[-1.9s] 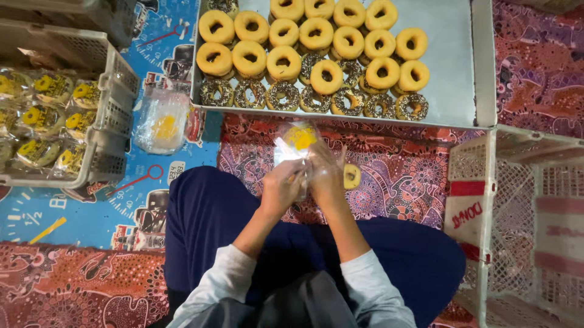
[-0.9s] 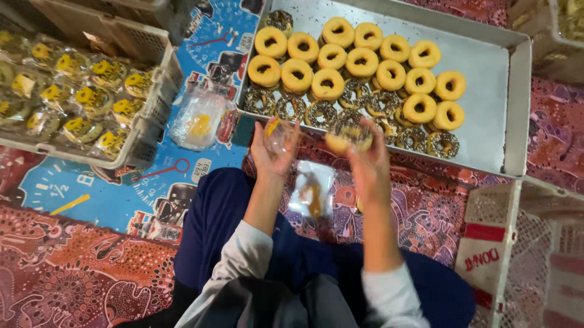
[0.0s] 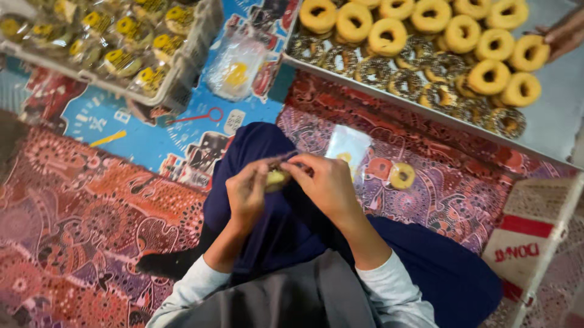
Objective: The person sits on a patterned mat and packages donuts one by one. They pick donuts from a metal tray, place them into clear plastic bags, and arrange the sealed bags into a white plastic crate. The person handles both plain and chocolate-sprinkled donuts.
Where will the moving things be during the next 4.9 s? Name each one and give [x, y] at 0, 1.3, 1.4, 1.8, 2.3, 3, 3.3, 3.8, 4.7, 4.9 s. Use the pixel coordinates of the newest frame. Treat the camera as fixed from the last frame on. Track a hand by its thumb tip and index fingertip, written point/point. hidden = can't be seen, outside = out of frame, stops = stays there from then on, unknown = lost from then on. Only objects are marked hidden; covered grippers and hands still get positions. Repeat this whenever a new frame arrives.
chocolate-sprinkled donut: [276, 178] [271, 185] [290, 186] [279, 189] [323, 170] [403, 172] stops
clear plastic bag with yellow logo: [276, 174] [272, 178] [288, 180] [280, 184] [324, 169] [403, 172] stops
clear plastic bag with yellow logo: hidden hidden hidden hidden hidden [358, 167] [348, 174] [351, 152] [348, 156] [353, 159]
left hand: [269, 166]/[276, 162] [256, 172]/[261, 163] [267, 175]/[266, 166] [253, 167]/[261, 168] [310, 173]/[308, 168] [344, 175]/[347, 163] [338, 149]/[338, 146] [334, 140]/[336, 136] [342, 158]/[346, 154] [342, 155]/[346, 148]
right hand: [292, 168]/[291, 162] [299, 171]/[300, 151] [285, 195]/[287, 166] [290, 166]/[284, 164] [324, 173]/[330, 162] [370, 155]/[368, 152] [357, 162]/[355, 156] [362, 154]/[366, 142] [362, 159]/[362, 155] [366, 161]/[367, 156]

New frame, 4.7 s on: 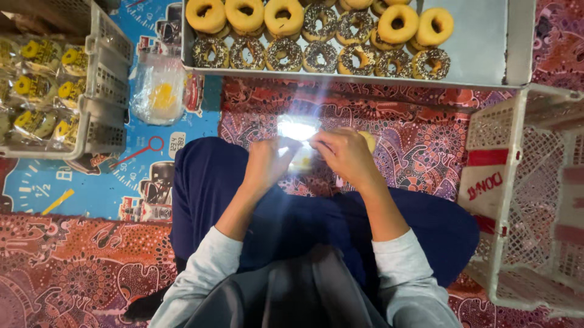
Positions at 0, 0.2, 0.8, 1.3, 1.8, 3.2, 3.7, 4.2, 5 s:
pre-bagged donut: [350, 153] [350, 153] [350, 153] [350, 153] [350, 153] [350, 153] [350, 153] [361, 151] [377, 147]
chocolate-sprinkled donut: [367, 141] [367, 141] [367, 141] [367, 141] [367, 141] [367, 141] [367, 141] [372, 143] [381, 147]
chocolate-sprinkled donut: [398, 24] [398, 24] [398, 24] [433, 21] outside [243, 187] [224, 165] [359, 141] [389, 148]
clear plastic bag with yellow logo: [367, 141] [367, 141] [367, 141] [367, 141] [367, 141] [367, 141] [367, 141] [372, 143] [381, 147]
clear plastic bag with yellow logo: [300, 146] [303, 149] [343, 66] outside outside [241, 180] [225, 167] [356, 142] [387, 148]
left hand: [296, 149]/[300, 143] [293, 147]/[295, 139] [339, 60]/[326, 44] outside outside [215, 189]/[207, 178] [210, 185]/[213, 190] [335, 143]/[329, 137] [356, 147]/[355, 140]
right hand: [313, 147]/[313, 142] [314, 149]/[314, 143] [351, 103]/[347, 83] [416, 37]/[441, 3] [367, 20]/outside [245, 195]/[243, 176] [255, 166]/[256, 169] [359, 138]/[363, 135] [395, 140]/[382, 135]

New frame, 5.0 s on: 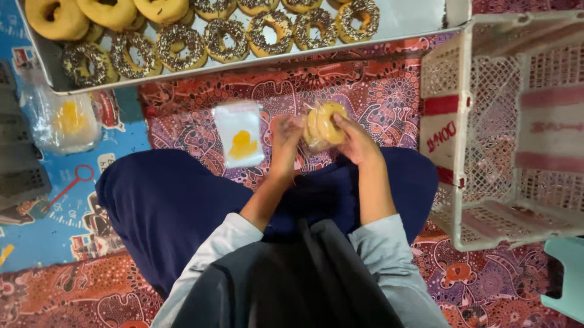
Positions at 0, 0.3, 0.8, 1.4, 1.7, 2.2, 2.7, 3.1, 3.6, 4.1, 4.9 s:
pre-bagged donut: [311, 133] [303, 130] [320, 149] [380, 154] [516, 197] hidden hidden hidden hidden hidden hidden
chocolate-sprinkled donut: [319, 128] [316, 139] [336, 151] [397, 161] [505, 198] hidden hidden hidden hidden hidden hidden
chocolate-sprinkled donut: [332, 122] [333, 147] [350, 151] [411, 163] [492, 197] hidden hidden hidden hidden hidden hidden
chocolate-sprinkled donut: outside outside outside outside outside outside outside outside [335, 7] [194, 99] [151, 249]
clear plastic bag with yellow logo: [319, 128] [316, 139] [336, 151] [397, 161] [505, 198] hidden hidden hidden hidden hidden hidden
clear plastic bag with yellow logo: [330, 123] [331, 146] [350, 151] [411, 163] [492, 197] hidden hidden hidden hidden hidden hidden
clear plastic bag with yellow logo: hidden hidden hidden [246, 140] [246, 140] [236, 139] [222, 150] [219, 120] [187, 96] [188, 108] [142, 247]
left hand: [299, 129]/[297, 121] [297, 132]/[298, 120] [305, 158]/[300, 129] [346, 174]/[349, 151] [238, 123]/[231, 114] [238, 130]/[241, 127] [221, 123]/[207, 104] [221, 116]/[200, 89] [151, 81]/[178, 76] [174, 103]/[190, 80] [139, 219]/[145, 210]
right hand: [335, 115]/[322, 110] [344, 141]/[340, 129] [372, 150]/[353, 142] [439, 163]/[408, 147] [498, 191]/[521, 191] [353, 146]/[369, 121] [244, 147]/[236, 127] [248, 144]/[235, 128] [319, 29]/outside [203, 128]/[206, 88] [139, 241]/[127, 235]

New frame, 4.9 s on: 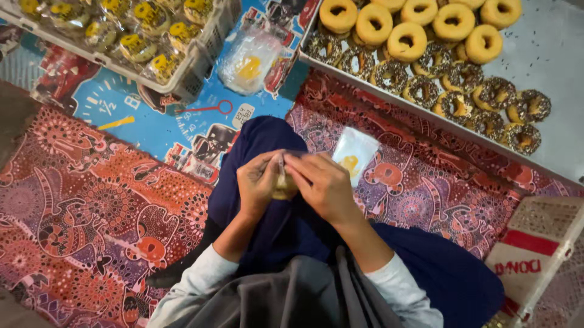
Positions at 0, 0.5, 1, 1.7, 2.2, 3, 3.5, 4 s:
chocolate-sprinkled donut: [284, 183] [282, 172] [286, 185] [285, 179] [293, 152] [399, 171] stops
chocolate-sprinkled donut: [407, 42] [407, 42] [407, 42] [407, 42] [407, 42] [407, 42] [407, 42] [416, 31]
clear plastic bag with yellow logo: [284, 178] [283, 164] [287, 176] [286, 169] [292, 154] [399, 171] stops
clear plastic bag with yellow logo: [353, 156] [353, 156] [353, 156] [353, 156] [353, 156] [360, 136] [369, 108] [318, 85]
left hand: [277, 158]/[283, 154] [274, 158]/[282, 153] [279, 159]/[284, 156] [270, 155]/[274, 156] [281, 158]/[278, 159] [367, 129]/[366, 117] [364, 129]/[360, 107] [289, 65]/[305, 67]
right hand: [290, 172]/[288, 161] [326, 166]/[327, 150] [295, 174]/[290, 165] [308, 168]/[306, 162] [317, 163]/[316, 161] [374, 127]/[376, 122] [364, 129]/[369, 107] [396, 39]/[445, 7]

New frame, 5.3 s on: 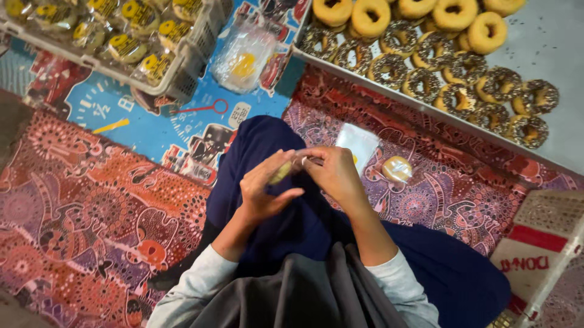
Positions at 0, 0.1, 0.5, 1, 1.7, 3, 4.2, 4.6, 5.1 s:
chocolate-sprinkled donut: [281, 171] [278, 176] [265, 194] [265, 183] [262, 203] [267, 190] [401, 170] stops
clear plastic bag with yellow logo: [287, 167] [286, 165] [271, 183] [269, 174] [263, 198] [268, 181] [400, 170] stops
clear plastic bag with yellow logo: [357, 148] [357, 148] [357, 148] [357, 148] [357, 148] [357, 148] [360, 145] [358, 142] [304, 88]
left hand: [295, 177]/[288, 162] [280, 176]/[279, 167] [257, 161]/[264, 156] [253, 163]/[260, 156] [255, 173]/[261, 173] [250, 165]/[254, 167] [357, 143]/[359, 133] [346, 114]/[348, 101] [288, 78]/[285, 73]
right hand: [302, 158]/[299, 152] [294, 164]/[292, 159] [269, 179]/[270, 175] [308, 149]/[307, 133] [289, 168]/[275, 165] [292, 178]/[290, 178] [369, 135]/[377, 129] [371, 126]/[376, 111] [342, 84]/[346, 84]

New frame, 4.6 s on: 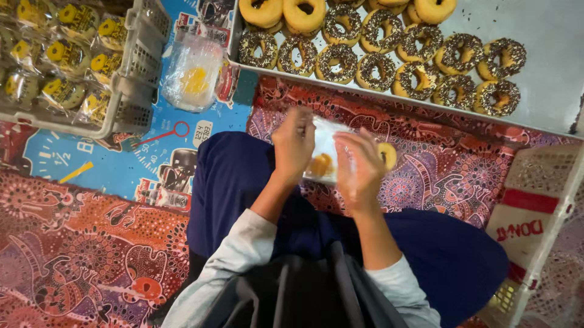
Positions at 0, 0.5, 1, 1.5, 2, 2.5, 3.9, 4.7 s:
chocolate-sprinkled donut: [304, 12] [304, 12] [310, 113] [271, 108] [239, 208] [241, 225] [274, 174] [390, 164]
clear plastic bag with yellow logo: [327, 153] [252, 108] [222, 104] [266, 120] [227, 214] [226, 229] [274, 176] [396, 165]
left hand: [311, 123]/[310, 110] [238, 98]/[235, 92] [200, 100]/[217, 88] [274, 139]/[278, 107] [224, 193]/[230, 189] [236, 202]/[244, 195] [265, 187]/[262, 191] [376, 156]/[370, 151]
right hand: [336, 136]/[338, 121] [298, 95]/[304, 92] [304, 122]/[330, 81] [270, 135]/[294, 98] [249, 196]/[249, 187] [243, 200]/[229, 184] [292, 175]/[295, 170] [392, 161]/[390, 151]

